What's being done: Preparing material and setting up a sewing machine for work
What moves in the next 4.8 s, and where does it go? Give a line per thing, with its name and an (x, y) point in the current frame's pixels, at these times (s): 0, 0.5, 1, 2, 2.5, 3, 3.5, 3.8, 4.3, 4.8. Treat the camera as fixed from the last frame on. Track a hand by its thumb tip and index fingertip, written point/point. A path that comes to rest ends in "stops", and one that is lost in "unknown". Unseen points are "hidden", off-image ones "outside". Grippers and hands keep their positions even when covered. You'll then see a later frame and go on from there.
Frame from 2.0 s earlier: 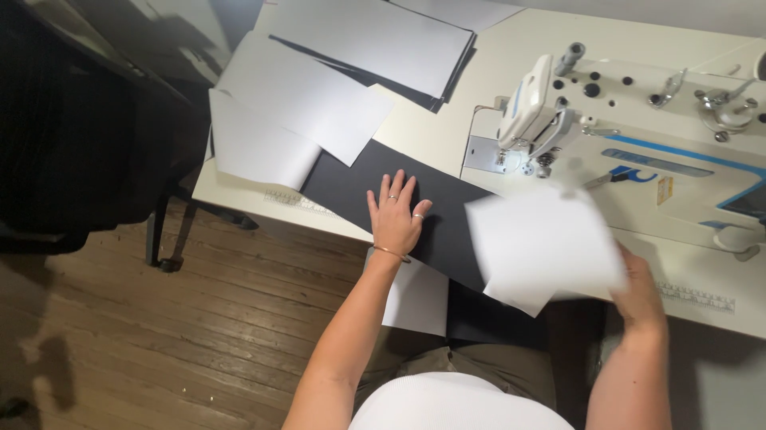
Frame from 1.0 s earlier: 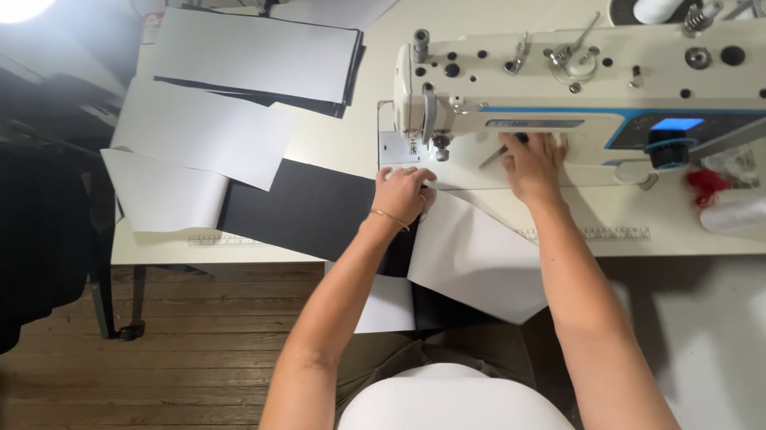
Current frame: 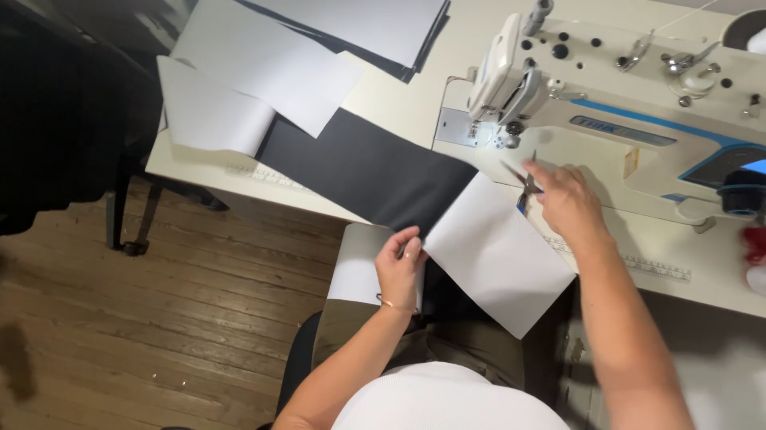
blue-handled scissors: (528, 186) (607, 190) (479, 225) (446, 235) (454, 225) (445, 220) (430, 228) (451, 229) (472, 236) (463, 243)
sewn black and white fabric strip: (349, 170) (339, 168) (327, 161) (325, 166) (312, 172) (318, 177) (317, 173) (320, 172) stops
white fabric panel: (500, 253) (489, 248) (465, 252) (462, 277) (462, 269) (455, 271) (454, 273) (452, 274) (446, 259) (445, 266)
left hand: (416, 239)/(416, 229) (390, 230)/(390, 222) (381, 215)/(388, 199) (427, 242)/(422, 202) (429, 241)/(429, 201) (427, 241)/(427, 200) (436, 243)/(430, 201) (435, 246)/(431, 201) (416, 236)/(426, 203) (425, 240)/(436, 205)
right hand: (543, 197)/(531, 165) (613, 211)/(594, 177) (494, 225)/(476, 218) (462, 219)/(448, 229) (468, 213)/(461, 220) (465, 214)/(456, 218) (451, 216)/(441, 228) (456, 216)/(446, 223) (495, 217)/(476, 228) (492, 221)/(470, 231)

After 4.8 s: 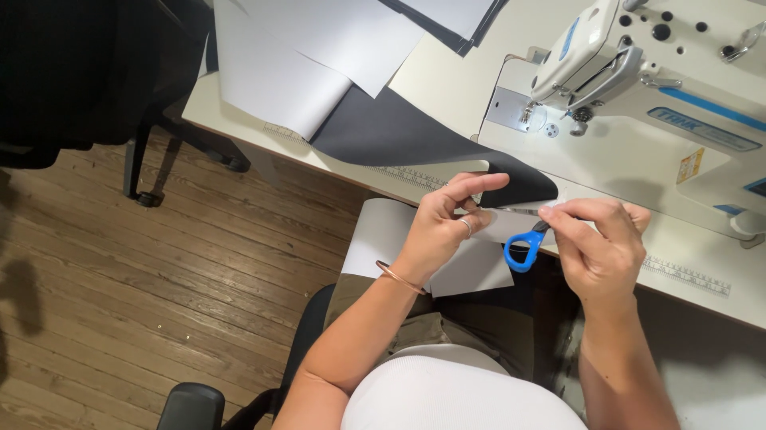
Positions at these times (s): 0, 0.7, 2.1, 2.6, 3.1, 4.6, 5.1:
blue-handled scissors: (541, 222) (534, 221) (564, 233) (543, 223) (441, 158) (458, 221) (466, 228)
sewn black and white fabric strip: (389, 134) (391, 131) (385, 123) (388, 122) (373, 140) (345, 131) (360, 138)
white fabric panel: (488, 248) (485, 252) (510, 233) (499, 242) (473, 230) (430, 242) (446, 262)
left hand: (487, 217)/(505, 182) (490, 220)/(509, 182) (490, 234)/(502, 166) (489, 238)/(500, 164) (435, 235)/(433, 166) (413, 234)/(413, 200) (442, 254)/(440, 206)
right hand: (566, 205)/(541, 212) (573, 208)/(533, 214) (578, 226)/(558, 226) (553, 209)/(538, 215) (449, 195)/(439, 158) (463, 214)/(452, 220) (473, 227)/(466, 232)

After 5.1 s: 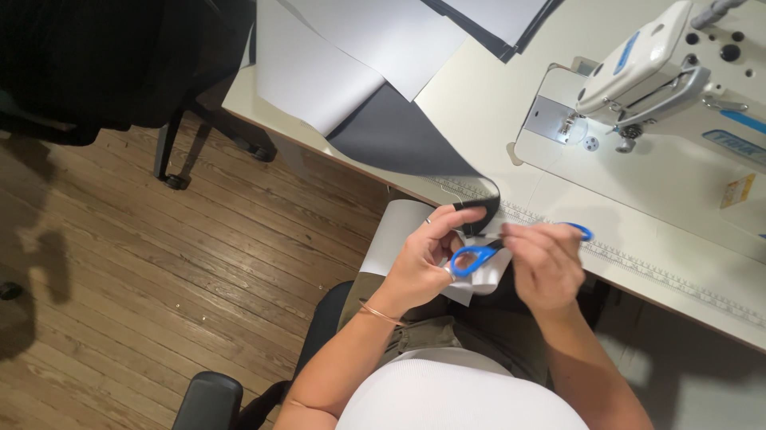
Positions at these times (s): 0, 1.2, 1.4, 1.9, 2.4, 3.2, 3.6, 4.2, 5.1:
blue-handled scissors: (503, 240) (518, 162) (500, 178) (533, 190) (502, 263) (504, 266) (579, 219) (479, 179) (499, 264)
sewn black and white fabric strip: (401, 141) (401, 151) (400, 151) (390, 150) (397, 147) (396, 155) (397, 158) (383, 157) (390, 150)
white fabric panel: (479, 272) (471, 276) (472, 278) (470, 272) (472, 290) (477, 299) (469, 303) (459, 289) (457, 305)
left hand: (475, 263)/(476, 215) (446, 279)/(466, 227) (459, 250)/(468, 231) (449, 245)/(458, 219) (470, 256)/(476, 225) (474, 273)/(478, 212) (463, 288)/(476, 208) (443, 249)/(450, 237) (470, 262)/(476, 231)
right hand: (511, 239)/(503, 243) (487, 175)/(495, 175) (473, 191)/(488, 191) (519, 206)/(516, 184) (495, 252)/(485, 260) (500, 262)/(490, 266) (534, 232)/(551, 211) (449, 188)/(474, 184) (497, 254)/(477, 258)

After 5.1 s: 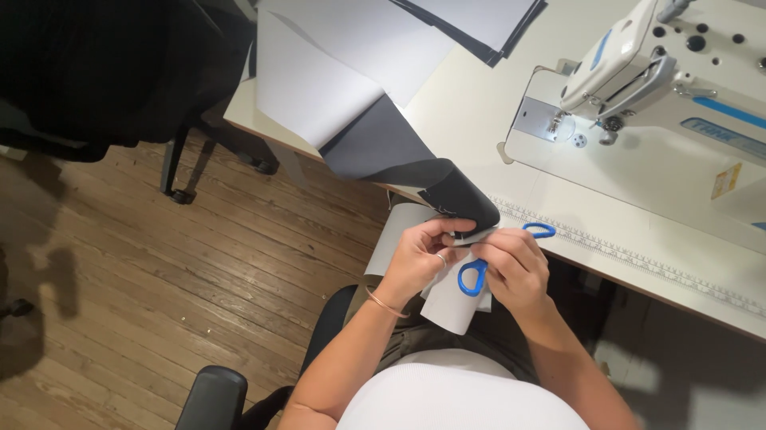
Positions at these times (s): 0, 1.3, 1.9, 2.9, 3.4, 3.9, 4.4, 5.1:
blue-handled scissors: (488, 251) (499, 249) (494, 170) (501, 234) (507, 236) (620, 210) (632, 207) (632, 207)
sewn black and white fabric strip: (383, 149) (388, 149) (376, 163) (384, 165) (385, 163) (377, 164) (384, 165) (398, 162)
white fabric panel: (452, 296) (453, 306) (446, 280) (462, 295) (465, 296) (452, 295) (451, 299) (479, 290)
left hand: (463, 254)/(468, 224) (471, 279)/(473, 205) (431, 262)/(441, 213) (476, 239)/(483, 210) (478, 252)/(487, 199) (466, 256)/(462, 178) (471, 262)/(472, 183) (497, 248)/(498, 175)
right hand: (485, 241)/(467, 246) (505, 238)/(488, 242) (464, 183)/(480, 181) (495, 229)/(485, 229) (509, 236)/(493, 235) (609, 194)/(601, 186) (516, 226)/(502, 226) (536, 242)/(544, 228)

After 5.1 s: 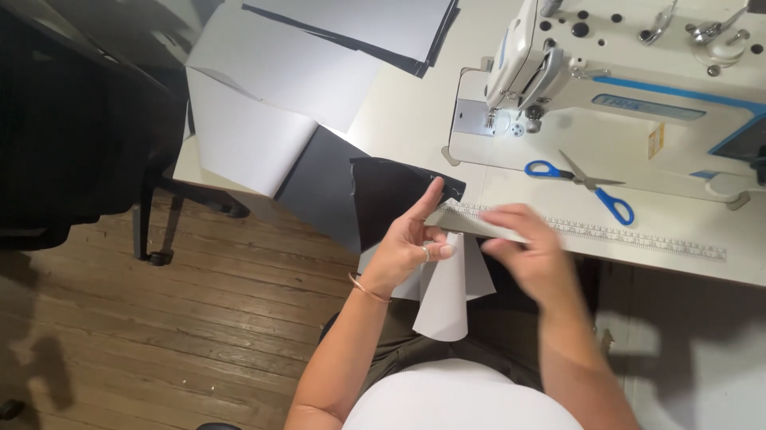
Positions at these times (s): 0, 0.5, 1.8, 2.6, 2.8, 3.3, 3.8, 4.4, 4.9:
sewn black and white fabric strip: (347, 186) (352, 185) (414, 171) stops
white fabric panel: (443, 296) (449, 297) (395, 319) (448, 321) (451, 312) (374, 270) (328, 232) (314, 247) (298, 253)
black fabric panel: hidden hidden hidden hidden hidden (473, 267) (494, 226) (470, 277) (485, 287)
left hand: (451, 252)/(437, 182) (465, 254)/(464, 194) (303, 294)/(302, 288) (330, 198)/(331, 183) (384, 245)/(391, 207) (365, 246)/(371, 238) (318, 208)/(323, 209) (297, 209)/(278, 221) (256, 239)/(263, 241)
right hand: (485, 239)/(489, 224) (554, 242)/(546, 219) (434, 301)/(434, 286) (464, 279)/(464, 280) (453, 261)/(456, 262) (430, 232)/(441, 224) (544, 206)/(535, 191) (507, 257)/(523, 264) (530, 279)/(530, 257)

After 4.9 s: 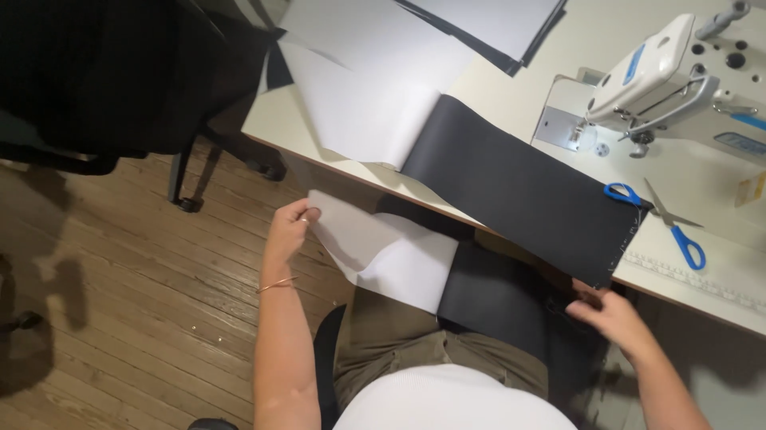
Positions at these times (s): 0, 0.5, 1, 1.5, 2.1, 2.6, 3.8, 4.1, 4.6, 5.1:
sewn black and white fabric strip: (503, 185) (484, 262) (516, 314) (465, 285) stops
white fabric panel: (357, 236) (397, 268) (352, 320) (340, 293) (447, 185) (410, 161) (419, 185) stops
black fabric panel: (527, 305) (567, 338) hidden hidden hidden hidden hidden hidden hidden hidden
white fabric panel: (381, 42) (381, 42) (381, 42) (381, 42) (381, 42) (358, 41) (379, 117) (375, 114) (354, 120) (354, 120)
white fabric panel: (491, 21) (491, 21) (491, 21) (491, 21) (491, 21) (491, 21) (491, 21) outside outside (455, 122)
left hand: (317, 214)/(323, 218) (356, 196)/(379, 200) (329, 273)/(318, 284) (322, 218)/(327, 215) (382, 172)/(385, 148) (362, 150)/(365, 124) (353, 126)/(356, 115) (366, 128)/(369, 117) (448, 127)/(447, 116) (460, 160)/(452, 146)
right hand: (577, 306)/(580, 284) (569, 358)/(596, 391) (612, 398)/(627, 415) (511, 282)/(500, 249) (531, 158)/(547, 143) (409, 92)/(412, 89) (483, 46)/(490, 37) (483, 43)/(489, 43) (517, 81)/(520, 74) (478, 198)/(502, 192)

